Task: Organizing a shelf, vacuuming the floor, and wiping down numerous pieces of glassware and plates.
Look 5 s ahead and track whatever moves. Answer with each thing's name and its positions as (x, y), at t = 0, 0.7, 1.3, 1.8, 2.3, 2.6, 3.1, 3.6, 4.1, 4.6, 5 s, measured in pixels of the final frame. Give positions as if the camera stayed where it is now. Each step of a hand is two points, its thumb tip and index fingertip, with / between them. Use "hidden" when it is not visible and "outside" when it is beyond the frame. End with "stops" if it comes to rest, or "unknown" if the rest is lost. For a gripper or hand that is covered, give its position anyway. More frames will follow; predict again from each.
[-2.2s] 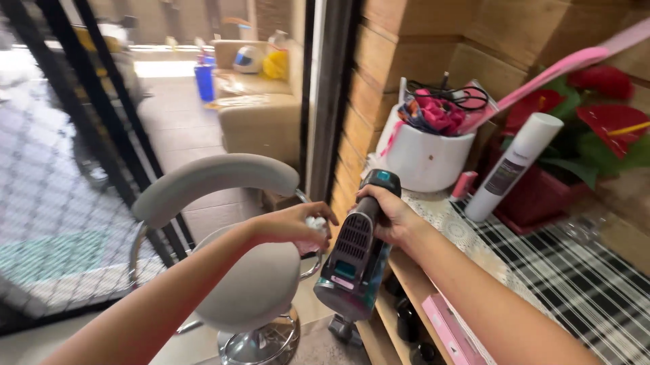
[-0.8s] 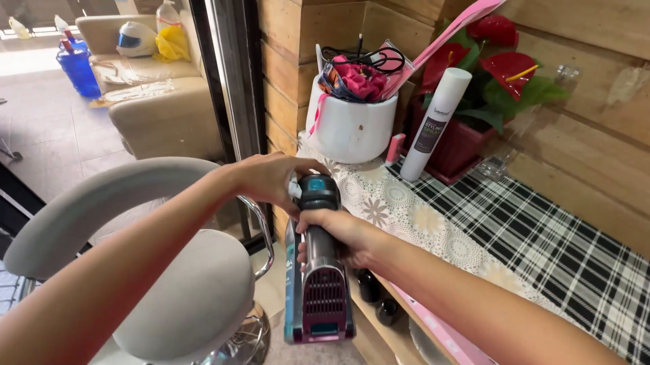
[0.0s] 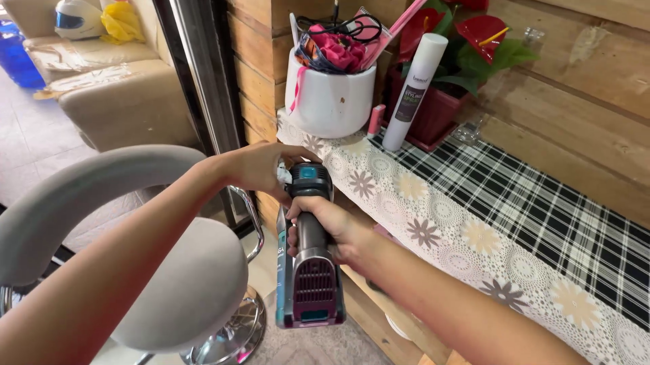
gray and teal stick vacuum cleaner: (311, 238) (356, 255) (371, 216) (312, 190) (310, 165) (309, 165) (306, 163) (317, 164) (312, 159) (295, 154) (313, 159)
crumpled white tissue: (284, 175) (312, 196) (332, 188) (262, 172) (271, 154) (265, 153) (260, 146) (278, 148) (272, 139) (247, 135) (267, 148)
left hand: (287, 211)/(320, 162) (328, 234)/(329, 175) (351, 220)/(343, 164) (288, 198)/(265, 157) (298, 169)/(267, 139) (290, 169)/(263, 137) (283, 162)/(262, 122) (300, 161)/(280, 128) (292, 158)/(276, 125) (265, 151)/(253, 117) (286, 165)/(275, 128)
right hand: (290, 213)/(295, 219) (351, 234)/(339, 240) (392, 204)/(387, 194) (317, 170)/(314, 158) (318, 147)/(309, 137) (321, 146)/(291, 125) (327, 133)/(305, 111) (337, 136)/(321, 111) (338, 131)/(314, 107) (306, 129)/(289, 108) (342, 132)/(327, 116)

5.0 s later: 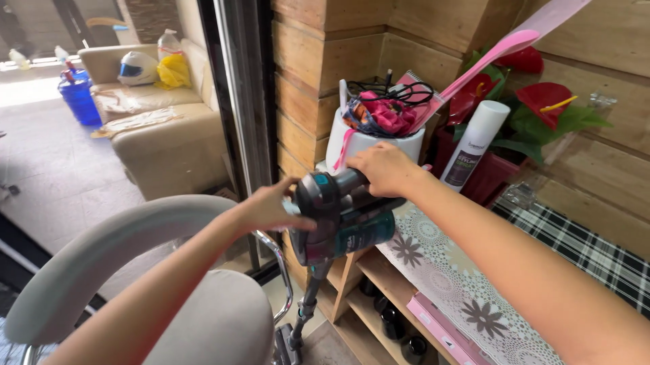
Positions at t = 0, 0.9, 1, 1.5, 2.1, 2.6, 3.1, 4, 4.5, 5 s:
gray and teal stick vacuum cleaner: (338, 217) (358, 236) (357, 233) (366, 234) (368, 228) (363, 226) (356, 217) (368, 228) stops
crumpled white tissue: (290, 206) (312, 242) (306, 242) (341, 247) (341, 237) (333, 234) (318, 228) (336, 315) (472, 298) outside
left hand: (310, 227)/(299, 183) (317, 245)/(299, 188) (312, 245)/(292, 193) (340, 243)/(318, 186) (341, 243)/(311, 209) (336, 243)/(306, 206) (325, 232)/(299, 191) (347, 301)/(326, 292) (448, 279)/(440, 250) (501, 270)/(485, 253)
right hand: (369, 188)/(353, 171) (402, 195)/(363, 149) (401, 200)/(365, 153) (403, 190)/(413, 158) (401, 170)/(409, 159) (395, 166)/(399, 153) (389, 168)/(402, 141) (407, 238)/(419, 238) (477, 286)/(477, 265) (550, 346)/(540, 323)

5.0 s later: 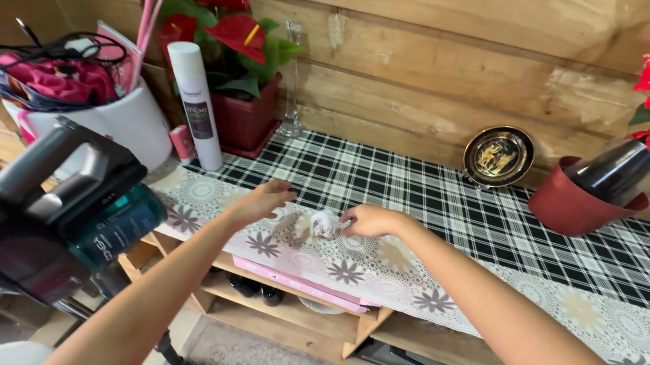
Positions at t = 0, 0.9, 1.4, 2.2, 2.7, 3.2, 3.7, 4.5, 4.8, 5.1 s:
left hand: (295, 194)/(289, 184) (286, 275)/(284, 274) (410, 301)/(408, 291) outside outside outside (439, 346)/(410, 320) (318, 347)/(302, 335) (334, 343)/(322, 342) (329, 350)/(321, 340)
right hand: (343, 237)/(341, 223) (336, 293)/(337, 286) (500, 362)/(504, 348) outside outside outside (485, 338)/(470, 329) (334, 360)/(332, 344) outside/(343, 342) (347, 358)/(347, 344)

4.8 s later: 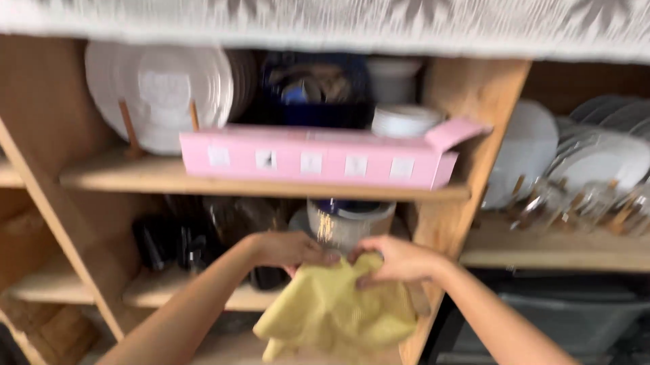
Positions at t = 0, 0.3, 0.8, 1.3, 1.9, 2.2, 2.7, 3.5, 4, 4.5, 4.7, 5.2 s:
yellow cleaning cloth: (337, 307) (352, 326) (346, 314) (342, 324) (352, 274) (355, 276) (361, 271) (357, 291) (356, 262) (279, 248) (275, 240) (284, 253)
left hand: (338, 258)/(321, 276) (335, 294)/(320, 295) (331, 282)/(320, 282) (325, 288)/(313, 290) (316, 265)/(316, 248) (311, 256)/(313, 248) (315, 252)/(315, 247) (314, 262)/(312, 250) (250, 266)/(239, 244) (246, 268)/(235, 253) (243, 267)/(232, 256) (238, 267)/(235, 255)
right hand: (359, 289)/(350, 265) (364, 300)/(357, 285) (358, 280)/(352, 270) (354, 289)/(349, 278) (375, 244)/(376, 230) (379, 246)/(379, 229) (385, 244)/(383, 236) (385, 251)/(370, 256) (356, 248)/(364, 223) (254, 266)/(247, 240) (259, 262)/(254, 247) (282, 288)/(276, 276)

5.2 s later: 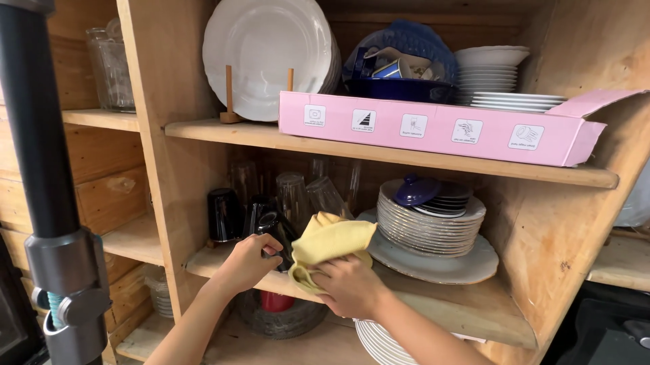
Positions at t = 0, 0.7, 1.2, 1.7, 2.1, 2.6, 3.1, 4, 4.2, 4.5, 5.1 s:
yellow cleaning cloth: (330, 247) (333, 237) (293, 222) (288, 250) (363, 224) (370, 235) (360, 262) (352, 250) (360, 233) (364, 218) (419, 267)
black drinking glass: (276, 239) (275, 239) (279, 238) (283, 237) (288, 237) stops
black drinking glass: (338, 245) (338, 245) (338, 245) (338, 245) (338, 245) (329, 253) (335, 246) (331, 252) (340, 253) (340, 253) (336, 219)
left hand: (279, 260)/(278, 248) (251, 251)/(253, 245) (235, 234)/(240, 230) (248, 259)/(248, 255) (297, 251)/(290, 239) (344, 269)/(319, 233) (338, 271)/(318, 233) (343, 274)/(315, 231) (341, 265)/(316, 232) (325, 251)/(305, 227) (352, 217)/(328, 210)
right hand: (323, 293)/(318, 277) (318, 249)/(311, 241) (261, 255)/(254, 226) (285, 279)/(267, 279) (364, 237)/(360, 222) (362, 242)/(351, 233) (355, 221)/(355, 241) (339, 221)/(350, 218) (352, 201)/(357, 208) (360, 182)/(360, 196) (441, 227)/(445, 205)

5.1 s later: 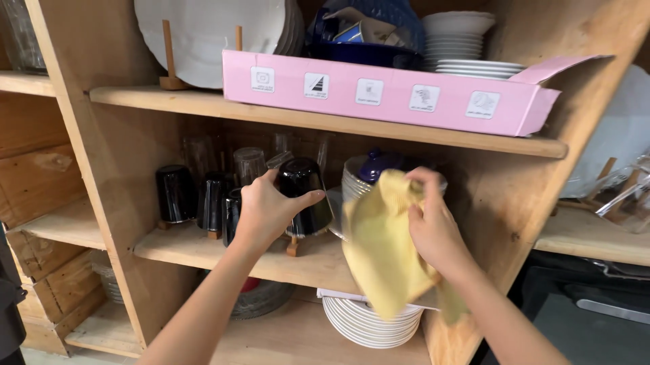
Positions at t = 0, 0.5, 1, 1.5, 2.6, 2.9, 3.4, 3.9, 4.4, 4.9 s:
yellow cleaning cloth: (391, 243) (381, 307) (339, 316) (323, 277) (326, 292) (306, 282) (311, 243) (308, 267) (325, 274) (223, 221)
black drinking glass: (304, 197) (351, 257) (373, 246) (356, 265) (361, 244) (355, 253) (350, 244) (344, 235) (356, 245) (326, 207)
left hand: (322, 195)/(297, 188) (349, 240)/(337, 239) (325, 237)/(337, 236) (345, 224)/(355, 207) (322, 213)/(334, 230) (319, 197)/(341, 218) (384, 268)/(390, 229) (302, 198)/(320, 193) (317, 192)/(335, 208) (183, 173)/(177, 191)
right hand: (415, 202)/(419, 179) (353, 272)/(343, 263) (411, 226)/(365, 229) (347, 262)/(344, 262) (414, 208)/(352, 218) (394, 217)/(354, 231) (385, 222)/(355, 224) (379, 209)/(345, 206) (391, 246)/(367, 240) (316, 205)/(337, 192)

